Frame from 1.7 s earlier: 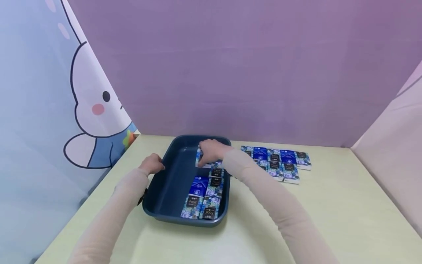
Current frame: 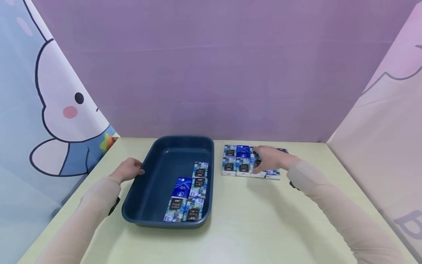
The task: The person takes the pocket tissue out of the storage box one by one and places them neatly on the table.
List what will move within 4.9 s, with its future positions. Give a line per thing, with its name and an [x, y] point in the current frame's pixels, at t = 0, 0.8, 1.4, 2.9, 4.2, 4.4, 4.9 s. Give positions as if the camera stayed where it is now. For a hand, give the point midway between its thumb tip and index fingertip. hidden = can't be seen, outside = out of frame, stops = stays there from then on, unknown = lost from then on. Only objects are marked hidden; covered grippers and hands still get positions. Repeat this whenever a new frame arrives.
floral pocket tissue pack: [258, 162] [279, 165] [288, 169] [288, 179] [289, 177] [288, 176] [287, 172]
right hand: [250, 160] [272, 165] [281, 168] [283, 177] [283, 177] [283, 176] [282, 174]

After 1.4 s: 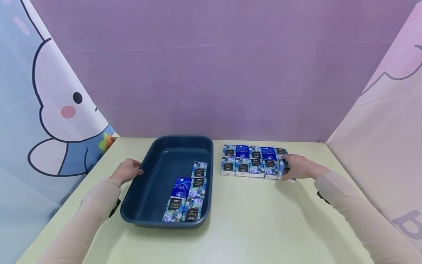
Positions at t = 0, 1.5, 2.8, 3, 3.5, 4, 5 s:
floral pocket tissue pack: [288, 169] [288, 179] [288, 177] [288, 176] [286, 172] stops
right hand: [280, 168] [282, 177] [283, 177] [282, 176] [281, 174] stops

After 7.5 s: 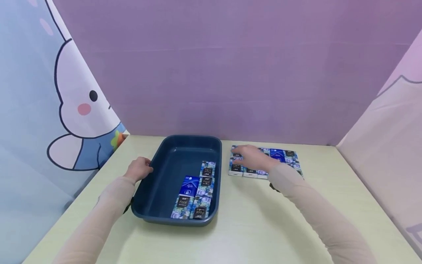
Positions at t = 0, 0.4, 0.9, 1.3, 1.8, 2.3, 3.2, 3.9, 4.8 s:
right hand: [230, 158] [214, 159] [205, 165] [204, 170] [204, 172] [204, 173] [203, 173] [203, 172] [200, 167]

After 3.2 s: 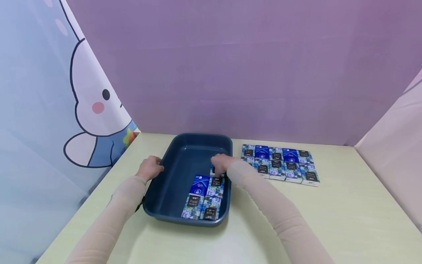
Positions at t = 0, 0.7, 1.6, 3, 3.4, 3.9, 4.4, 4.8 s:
floral pocket tissue pack: [218, 169] [217, 169] [217, 166] [224, 157] [231, 159] [241, 161] [246, 166] [247, 173]
right hand: [213, 172] [212, 172] [210, 166] [217, 156] [224, 158] [235, 161] [240, 166] [240, 173]

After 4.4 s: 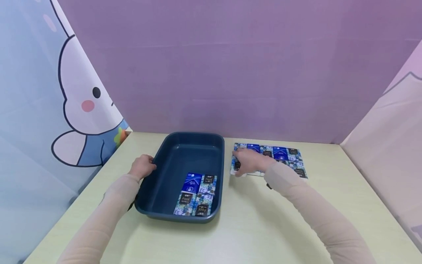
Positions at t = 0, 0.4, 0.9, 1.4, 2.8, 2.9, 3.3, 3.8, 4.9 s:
floral pocket tissue pack: [238, 164] [238, 171] [238, 181] stops
right hand: [232, 164] [232, 171] [232, 181] [231, 183] [231, 182] [231, 182] [230, 175] [221, 163] [205, 186]

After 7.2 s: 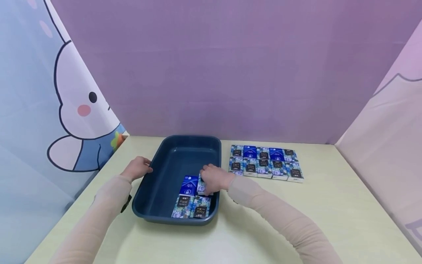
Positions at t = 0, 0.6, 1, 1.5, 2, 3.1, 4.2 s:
floral pocket tissue pack: [205, 183] [205, 179] [210, 174] [219, 170] [235, 170] [252, 183] [250, 184]
right hand: [201, 185] [201, 179] [204, 174] [214, 169] [229, 171] [248, 183] [246, 186]

